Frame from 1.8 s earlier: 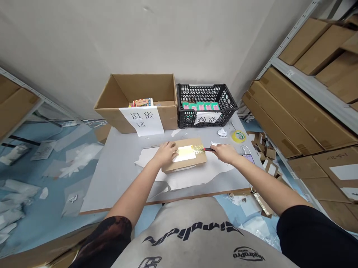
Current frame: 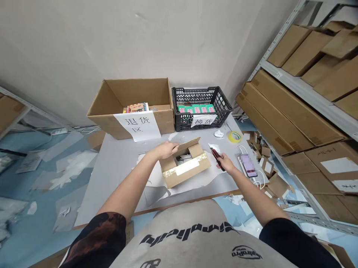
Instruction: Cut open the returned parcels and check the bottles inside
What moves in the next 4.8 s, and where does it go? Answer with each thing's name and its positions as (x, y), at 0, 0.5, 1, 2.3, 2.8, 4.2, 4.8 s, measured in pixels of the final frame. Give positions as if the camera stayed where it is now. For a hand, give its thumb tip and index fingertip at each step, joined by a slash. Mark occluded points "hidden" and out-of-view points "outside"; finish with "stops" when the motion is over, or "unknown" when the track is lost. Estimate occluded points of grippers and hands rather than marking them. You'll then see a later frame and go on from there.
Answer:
red and black utility knife: (218, 159) (214, 161) (213, 162) (216, 163) (218, 161) (176, 158) (175, 158)
left hand: (178, 149)/(179, 150) (176, 151)/(176, 151) (185, 186)/(187, 160) (168, 166)/(168, 164) (171, 167)/(168, 164) (172, 167)/(165, 156) (172, 165)/(165, 157)
right hand: (216, 157)/(218, 156) (214, 161)/(215, 160) (211, 162)/(215, 161) (212, 165)/(211, 162) (212, 158)/(212, 159) (178, 160)/(180, 157) (177, 160)/(178, 157)

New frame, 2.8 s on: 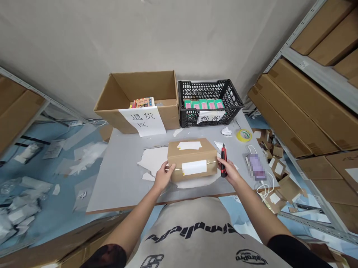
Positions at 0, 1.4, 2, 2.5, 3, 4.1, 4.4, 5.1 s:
red and black utility knife: (223, 162) (180, 156) (178, 157) (186, 157) hidden (222, 153) (217, 152) (220, 152)
left hand: (174, 165)/(172, 161) (175, 165)/(168, 153) (176, 163)/(169, 154) (175, 165)/(174, 153) (181, 160)/(182, 152) (197, 169)/(195, 158) (197, 174)/(195, 159) (195, 175)/(194, 161)
right hand: (218, 159)/(217, 159) (181, 159)/(183, 155) (180, 159)/(182, 156) (191, 155)/(189, 156) unknown

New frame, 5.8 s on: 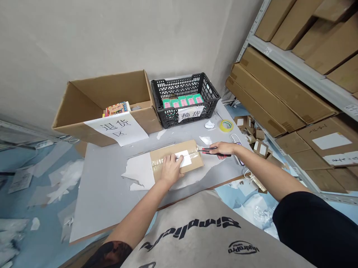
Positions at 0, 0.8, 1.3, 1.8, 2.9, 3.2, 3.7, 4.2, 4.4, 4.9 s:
small taped cardboard parcel: (176, 159) (177, 158) (177, 160) (176, 158) (179, 162) (178, 163) (172, 158) (175, 166) (177, 165) (164, 168)
red and black utility knife: (214, 152) (209, 155) (207, 149) (208, 156) (204, 147) (204, 141) (197, 156) (202, 153) (201, 147) (201, 166)
left hand: (182, 173)/(182, 158) (182, 156)/(182, 156) (176, 156)/(183, 151) (180, 155)/(184, 151) (174, 163)/(173, 153) (161, 186)/(159, 189) (169, 158)/(161, 150) (177, 158)/(172, 145) (183, 154)/(176, 143) (178, 185)/(180, 163)
right hand: (209, 154)/(210, 155) (210, 157)/(207, 151) (200, 152)/(202, 152) (211, 159)/(212, 156) (199, 152)/(202, 152) (196, 150)/(199, 144) (189, 161)/(192, 157) (192, 157)/(196, 158) (195, 153)/(200, 153) (196, 167)/(198, 167)

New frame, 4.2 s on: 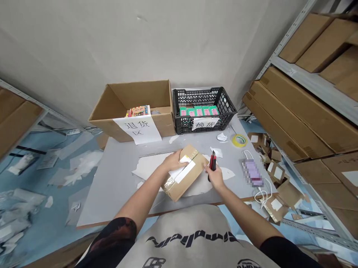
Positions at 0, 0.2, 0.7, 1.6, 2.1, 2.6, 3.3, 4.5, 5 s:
small taped cardboard parcel: (183, 172) (186, 171) (173, 172) stops
red and black utility knife: (212, 165) (212, 158) (210, 177) (209, 172) (211, 174) (208, 177) (209, 177) (209, 180) (219, 172)
left hand: (188, 164)/(183, 151) (193, 161)/(188, 150) (185, 192)/(190, 171) (181, 190)/(188, 175) (180, 189)/(189, 176) (180, 189)/(188, 175) (188, 185)/(186, 180) (185, 170)/(193, 162) (186, 172)/(193, 162)
right hand: (202, 166)/(205, 168) (205, 163)/(210, 163) (205, 178)/(207, 178) (209, 175)/(208, 174) (208, 177)/(207, 177) (209, 180)/(207, 181) (211, 181)/(203, 174) (209, 186)/(205, 175) (218, 178)/(217, 168)

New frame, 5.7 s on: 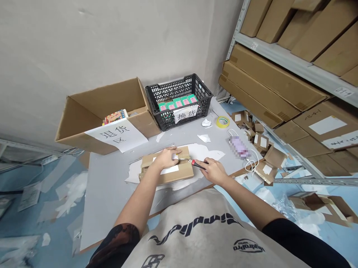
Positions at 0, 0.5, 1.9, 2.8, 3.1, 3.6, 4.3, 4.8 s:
small taped cardboard parcel: (167, 165) (169, 167) (171, 167) (180, 169) (178, 167) (182, 164) (176, 160) (171, 156)
red and black utility knife: (200, 165) (206, 154) (202, 160) stops
green bottle: hidden hidden hidden hidden hidden (181, 161) (170, 162) (170, 162)
left hand: (176, 160)/(181, 153) (174, 156)/(180, 150) (147, 193)/(132, 168) (159, 160)/(163, 163) (156, 155)/(161, 160) (158, 157)/(164, 165) (173, 167)/(173, 167) (157, 165)/(160, 155)
right hand: (202, 169)/(195, 161) (208, 159)/(207, 150) (190, 184)/(193, 164) (202, 170)/(202, 162) (197, 162)/(197, 157) (190, 144)/(196, 147) (181, 152)/(184, 150) (182, 149)/(181, 149)

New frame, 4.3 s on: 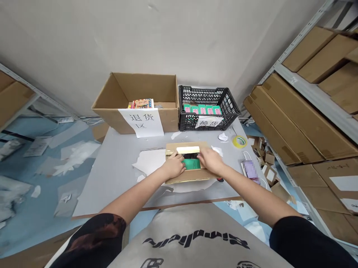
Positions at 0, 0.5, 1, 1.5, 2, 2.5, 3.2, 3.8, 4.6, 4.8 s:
left hand: (187, 169)/(185, 169) (173, 162)/(179, 154) (172, 168)/(173, 152) (171, 178)/(182, 151) (172, 174)/(181, 148) (172, 175)/(180, 150) (174, 169)/(181, 160) (179, 163)/(181, 155) (183, 166)/(184, 154) (183, 165)/(185, 152)
right hand: (198, 157)/(200, 156) (201, 155)/(198, 154) (211, 161)/(200, 145) (212, 162)/(206, 145) (205, 153)/(207, 142) (194, 158)/(194, 159) (198, 170)/(195, 158) (195, 172)/(192, 159) (192, 168)/(191, 155) (194, 165)/(192, 153)

